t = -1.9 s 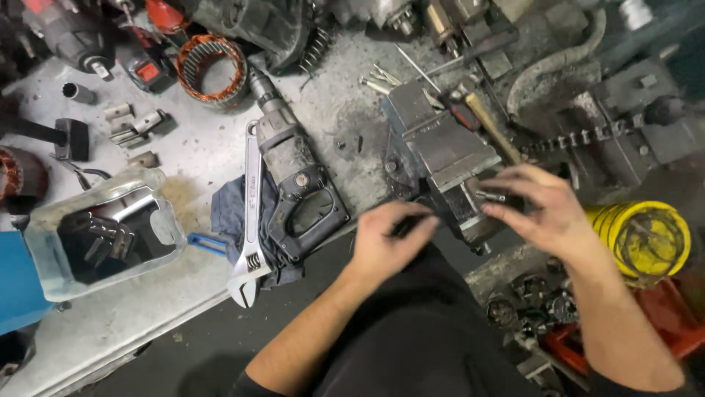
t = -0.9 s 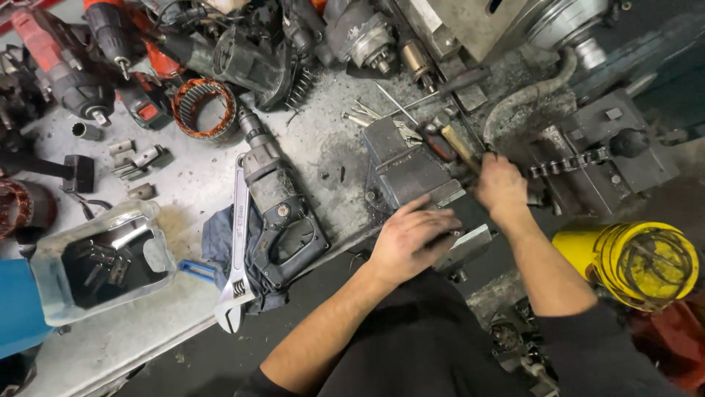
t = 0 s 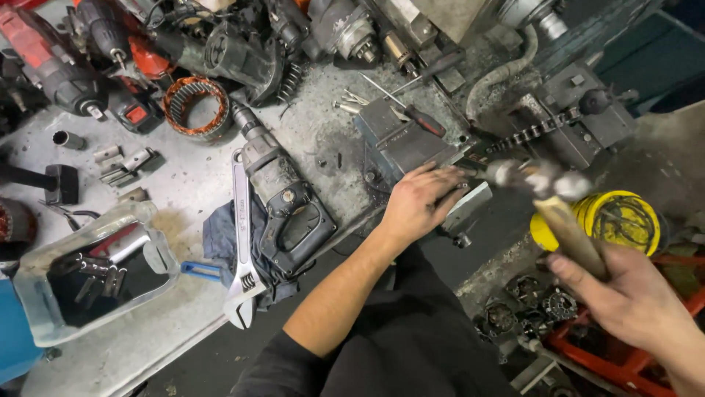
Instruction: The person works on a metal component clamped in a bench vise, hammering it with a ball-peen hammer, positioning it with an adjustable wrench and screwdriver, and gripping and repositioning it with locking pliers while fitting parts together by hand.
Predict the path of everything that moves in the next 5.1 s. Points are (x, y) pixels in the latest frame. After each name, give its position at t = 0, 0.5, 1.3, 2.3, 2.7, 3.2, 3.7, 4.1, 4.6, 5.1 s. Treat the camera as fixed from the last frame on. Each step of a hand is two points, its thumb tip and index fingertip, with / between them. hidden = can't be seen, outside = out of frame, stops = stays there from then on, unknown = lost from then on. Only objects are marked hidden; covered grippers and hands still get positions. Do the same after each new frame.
ball-peen hammer with wooden handle: (560, 221) (538, 207) (594, 201) (595, 204) (561, 199) (558, 205) (615, 184) (585, 178) (548, 174) (567, 211)
small dark metal bit: (471, 174) (454, 175) (463, 189) stops
left hand: (462, 194)/(461, 179) (457, 188)/(458, 172) (420, 214)/(412, 187) (399, 257)/(398, 248) (397, 260)/(397, 251) (400, 263)/(401, 255) (404, 263)/(405, 255) stops
right hand: (552, 268)/(566, 278) (539, 244)/(564, 260) (587, 242)/(592, 254) (571, 242)/(580, 243) (551, 236)/(559, 239) (554, 253)/(581, 261) (578, 232)/(582, 236) (565, 231)/(581, 234) (560, 214)/(574, 220) (575, 264)/(588, 265)

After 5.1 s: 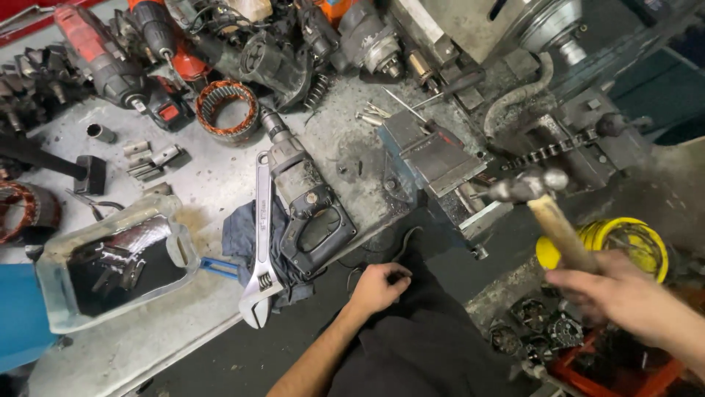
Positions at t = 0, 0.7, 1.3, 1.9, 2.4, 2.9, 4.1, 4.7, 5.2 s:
ball-peen hammer with wooden handle: (556, 228) (683, 208) (551, 238) (562, 210) (587, 222) (591, 191) (564, 237) (559, 232) (544, 223)
left hand: (406, 282)/(407, 274) (406, 287)/(409, 280) (406, 286)/(407, 278) (400, 292)/(401, 283) (403, 291)/(404, 283) (405, 282)/(404, 275) (458, 217)/(461, 204) (454, 215)/(460, 202) (452, 210)/(455, 195)
right hand: (568, 281)/(580, 283) (576, 280)/(583, 283) (564, 286)/(572, 284) (565, 269)/(575, 273) (580, 280)/(599, 286) (575, 256)/(580, 259) (532, 281)/(551, 296) (526, 281)/(544, 291) (528, 278)/(543, 285)

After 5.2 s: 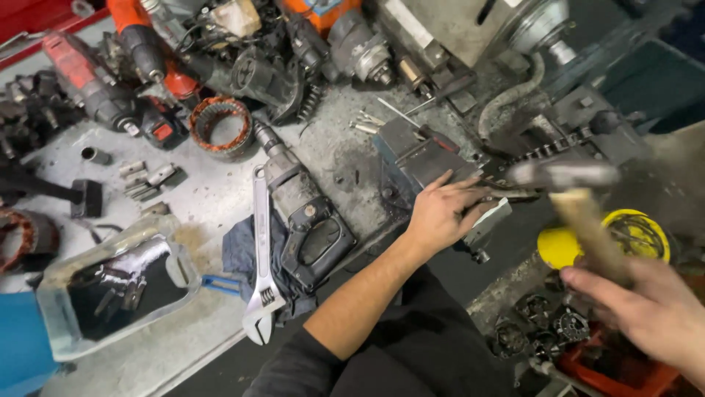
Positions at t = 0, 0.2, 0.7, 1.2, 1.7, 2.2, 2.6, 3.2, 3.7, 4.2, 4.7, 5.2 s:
ball-peen hammer with wooden handle: (586, 224) (556, 225) (547, 236) (614, 230) (610, 217) (558, 155) (543, 119) (548, 143) stops
silver locking pliers: (371, 122) (371, 122) (371, 122) (371, 122) (371, 122) (371, 122) (371, 122) (421, 106) (374, 50) (525, 186) (487, 267) (566, 286)
left hand: (485, 208)/(489, 192) (482, 210)/(485, 193) (488, 212)/(491, 196) (491, 206)/(494, 191) (494, 203)/(497, 189) (441, 192)/(427, 167) (406, 175)/(400, 165) (365, 122)/(379, 108) (341, 96)/(332, 75) (484, 277)/(472, 244) (489, 314)/(471, 301) (510, 309)/(470, 298)
right hand: (565, 280)/(579, 287) (561, 279)/(579, 288) (555, 275)/(582, 288) (566, 271)/(581, 286) (574, 264)/(591, 271) (550, 185)/(569, 180) (527, 153)/(551, 148) (548, 172)/(558, 159) (545, 202)/(546, 194) (478, 242)/(453, 231) (504, 274)/(467, 269) (546, 295)/(517, 280)

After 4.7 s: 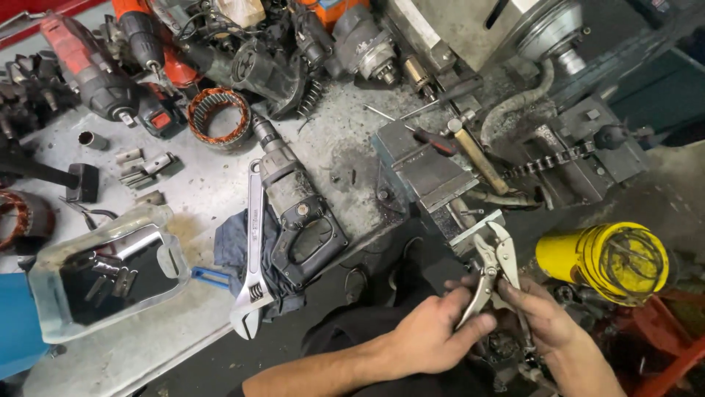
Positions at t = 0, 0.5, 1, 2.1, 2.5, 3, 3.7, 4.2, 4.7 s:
silver locking pliers: (498, 276) (555, 301) (599, 276) (583, 273) (587, 270) (598, 267) (601, 260) (589, 241) (576, 225)
left hand: (490, 325)/(472, 312) (511, 321)/(472, 309) (581, 269)/(575, 262) (610, 308)/(593, 273) (568, 243)/(595, 248) (572, 230)/(597, 250) (585, 229)/(596, 237) (528, 231)/(515, 211) (512, 211)/(515, 195)
right hand: (506, 288)/(470, 281) (545, 312)/(518, 296) (580, 291)/(560, 289) (592, 285)/(572, 278) (605, 289)/(578, 279) (613, 302)/(567, 283) (629, 292)/(613, 302) (609, 262)/(627, 280) (591, 242)/(614, 264)

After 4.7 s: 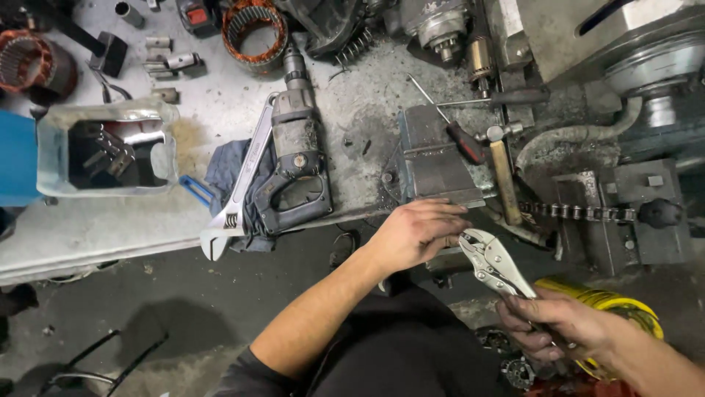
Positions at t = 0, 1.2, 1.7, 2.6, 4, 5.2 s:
silver locking pliers: (502, 276) (444, 286) (451, 312) (483, 293) (497, 230) (468, 204)
left hand: (455, 241)/(464, 228) (420, 254)/(430, 220) (412, 258)/(419, 233) (446, 274)/(460, 234) (459, 211)/(477, 174) (424, 193)/(393, 197)
right hand: (517, 298)/(529, 326) (446, 320)/(431, 301) (462, 343)/(441, 313) (495, 311)/(469, 327) (506, 287)/(503, 285) (466, 241)/(468, 249)

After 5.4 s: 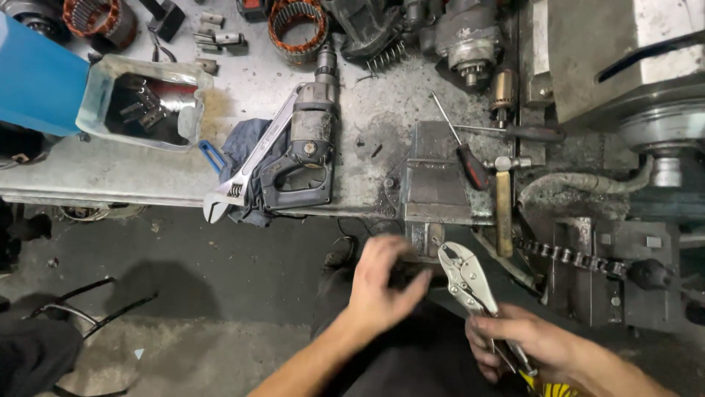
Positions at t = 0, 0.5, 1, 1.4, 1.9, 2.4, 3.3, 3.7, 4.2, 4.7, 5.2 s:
silver locking pliers: (474, 289) (482, 302) (458, 299) (423, 296) (392, 271) (377, 264) (363, 262) (370, 229) (394, 203) (428, 212) (430, 204)
small dark metal bit: (445, 249) (457, 258) (444, 254) (436, 255) (418, 241) (414, 246) (401, 251) (407, 246) (407, 241) (418, 248) (415, 239)
left hand: (428, 273)/(409, 256) (445, 260)/(456, 250) (435, 255)/(445, 246) (426, 251)/(437, 242) (419, 243)/(431, 235) (346, 241)/(366, 211) (315, 286)/(347, 240) (327, 219)/(361, 204) (387, 169)/(397, 169) (447, 181)/(450, 179) (449, 172)/(461, 169)
right hand: (478, 322)/(479, 337) (487, 316)/(500, 356) (462, 313)/(462, 352) (407, 305)/(402, 335) (377, 274)/(360, 296) (360, 259)/(338, 257) (407, 258)/(408, 234) (413, 254)/(418, 239) (403, 251)/(418, 248) (401, 254)/(419, 260) (433, 254)/(459, 214)

